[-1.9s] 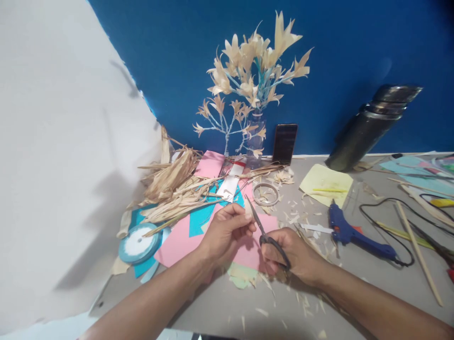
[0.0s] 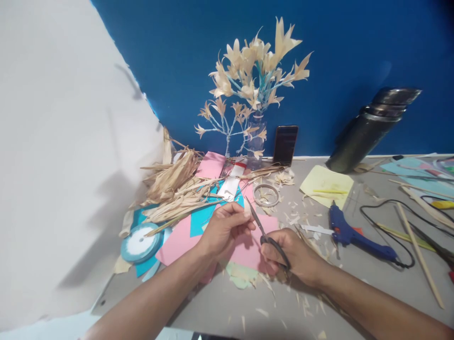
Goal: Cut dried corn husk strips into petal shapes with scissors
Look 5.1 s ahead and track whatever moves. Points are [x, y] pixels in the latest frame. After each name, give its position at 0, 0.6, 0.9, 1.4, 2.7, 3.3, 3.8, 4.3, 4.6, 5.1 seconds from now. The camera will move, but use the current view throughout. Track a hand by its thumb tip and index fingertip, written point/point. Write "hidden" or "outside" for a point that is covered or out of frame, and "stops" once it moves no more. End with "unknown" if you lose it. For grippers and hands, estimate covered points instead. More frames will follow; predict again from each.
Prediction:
black-handled scissors: [263, 234] [263, 235] [262, 236] [262, 236] [264, 235] [264, 235] [278, 220] [284, 221] [286, 221] [274, 224]
small corn husk petal: [247, 209] [247, 208] [246, 209] [245, 209] [248, 209] [249, 210] [256, 217] [265, 237] [263, 234] [258, 223]
left hand: [253, 215]/[243, 217] [253, 215]/[243, 217] [252, 214]/[243, 218] [251, 213]/[242, 215] [255, 217]/[244, 218] [256, 219]/[244, 221] [262, 227]/[253, 228] [270, 246]/[263, 245] [266, 234]/[257, 233] [260, 225]/[254, 225]
right hand: [262, 245]/[274, 268] [262, 246]/[272, 269] [259, 247]/[274, 267] [259, 248]/[275, 269] [264, 245]/[273, 269] [264, 244]/[275, 269] [263, 234]/[270, 237] [268, 237]/[268, 229] [268, 235]/[271, 229] [262, 242]/[269, 244]

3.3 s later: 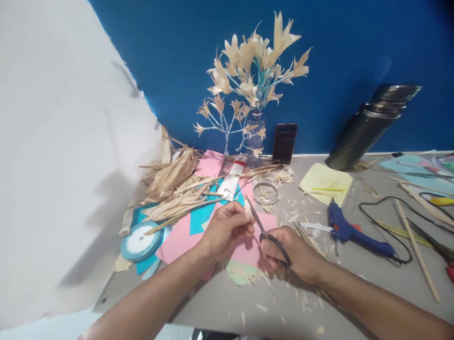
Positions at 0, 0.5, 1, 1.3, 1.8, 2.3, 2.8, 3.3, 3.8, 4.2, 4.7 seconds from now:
black-handled scissors: [263, 232] [277, 218] [283, 219] [285, 219] [273, 221] [265, 236] [266, 234] [264, 235] [269, 232] [268, 241] [268, 236]
small corn husk petal: [248, 208] [255, 215] [264, 234] [263, 232] [257, 221] [250, 215] [251, 212] [248, 214] [246, 216] [245, 217] [245, 213]
left hand: [255, 216]/[243, 219] [261, 224]/[252, 225] [269, 243]/[262, 243] [265, 232]/[257, 230] [259, 223]/[254, 223] [251, 218]/[246, 218] [253, 218]/[249, 219] [251, 218]/[247, 221] [247, 219]/[242, 221] [248, 224]/[244, 222] [247, 217]/[241, 219]
right hand: [263, 242]/[274, 266] [262, 232]/[269, 234] [267, 234]/[267, 227] [267, 232]/[270, 226] [261, 239]/[268, 242] [263, 248]/[273, 268] [262, 243]/[274, 265] [261, 247]/[277, 267] [269, 241]/[275, 262] [268, 256]/[276, 273] [267, 247]/[280, 267]

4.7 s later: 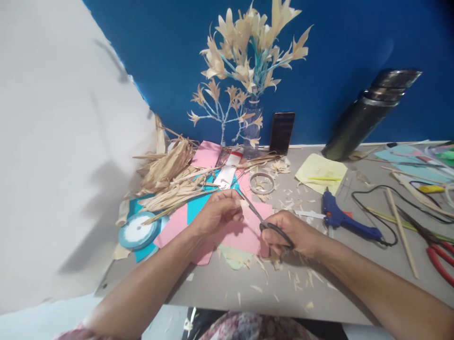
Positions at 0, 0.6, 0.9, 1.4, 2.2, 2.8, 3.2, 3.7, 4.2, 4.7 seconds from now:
black-handled scissors: [262, 223] [262, 223] [263, 221] [279, 207] [286, 200] [259, 223] stops
small corn husk petal: [240, 201] [236, 198] [238, 199] [256, 216] [261, 207] [243, 204] [243, 202] [246, 205] stops
left hand: [242, 206]/[236, 207] [239, 202]/[235, 200] [238, 203]/[235, 202] [257, 217]/[252, 218] [260, 213]/[258, 214] [248, 207]/[242, 210] [247, 207]/[241, 210] [248, 208]/[243, 210] stops
right hand: [261, 233]/[273, 252] [259, 238]/[275, 252] [260, 236]/[270, 251] [260, 221]/[264, 214] [261, 216]/[268, 211] [259, 233]/[267, 251] [258, 232]/[265, 252] [255, 233]/[268, 250] [258, 237]/[267, 253] [258, 232]/[267, 253]

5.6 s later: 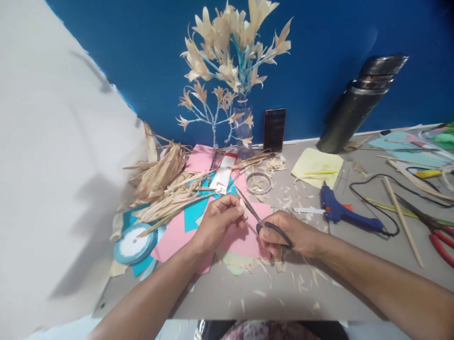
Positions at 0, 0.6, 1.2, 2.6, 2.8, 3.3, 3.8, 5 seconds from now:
black-handled scissors: [260, 223] [260, 225] [259, 224] [274, 207] [276, 205] [275, 212] [273, 209] [277, 205]
small corn husk petal: [243, 209] [243, 208] [245, 212] [255, 220] [256, 221] [259, 227] stops
left hand: [245, 209]/[241, 214] [244, 209]/[240, 214] [247, 210]/[241, 216] [251, 214]/[248, 219] [254, 218]/[251, 220] [256, 225]/[254, 227] stops
right hand: [260, 233]/[268, 253] [257, 238]/[270, 257] [257, 237]/[271, 252] [260, 227]/[263, 219] [262, 228]/[263, 219] [263, 236]/[263, 226] [261, 234]/[263, 223] [264, 234]/[268, 224]

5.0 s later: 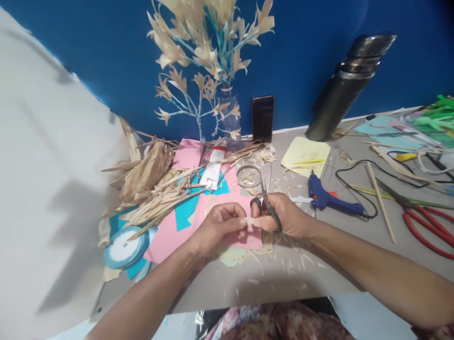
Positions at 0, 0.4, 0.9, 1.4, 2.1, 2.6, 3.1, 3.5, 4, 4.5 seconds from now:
black-handled scissors: [265, 200] [281, 179] [279, 174] [274, 180] [308, 218] [295, 218] [280, 199] [317, 194] [302, 190] [289, 198]
small corn husk petal: [250, 222] [234, 195] [264, 149] hidden hidden hidden hidden hidden hidden hidden
long corn husk strip: hidden hidden [207, 216] [207, 216] [207, 216] [213, 204] [248, 225] [282, 212] [260, 212] [272, 223]
pink paper sheet: [243, 238] [243, 238] [243, 238] [243, 238] [243, 238] [243, 238] [243, 238] [266, 223] [251, 218] [251, 218]
left hand: [248, 221]/[243, 223] [236, 192]/[233, 197] [262, 150]/[262, 152] [248, 154]/[250, 160] [189, 224]/[192, 229] [213, 205]/[210, 213] [250, 229]/[248, 238] [253, 236]/[244, 212] [238, 219]/[240, 210] [271, 223]/[262, 229]
right hand: [254, 229]/[257, 218] [267, 191]/[270, 199] [266, 183]/[269, 190] [262, 192]/[265, 195] [286, 231]/[295, 237] [276, 230]/[281, 233] [262, 213]/[264, 209] [294, 201]/[300, 200] [278, 200]/[282, 197] [267, 219]/[269, 213]

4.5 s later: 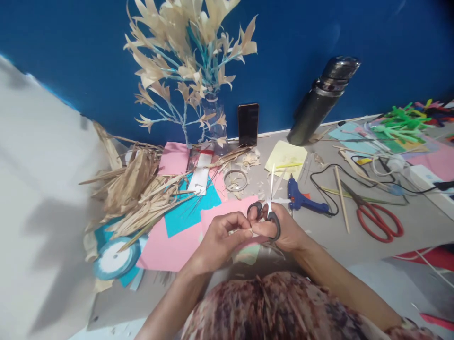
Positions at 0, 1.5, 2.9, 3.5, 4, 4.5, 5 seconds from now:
black-handled scissors: [269, 209] hidden [249, 238] [254, 232] [266, 213] stops
long corn husk strip: [255, 231] [240, 207] [235, 221] [235, 210] [247, 219] [247, 221] [250, 222]
left hand: [254, 232]/[247, 236] [234, 219]/[225, 209] [221, 218]/[227, 217] [236, 210]/[238, 216] [250, 223]/[244, 226] [250, 223]/[243, 229] [250, 224]/[246, 229]

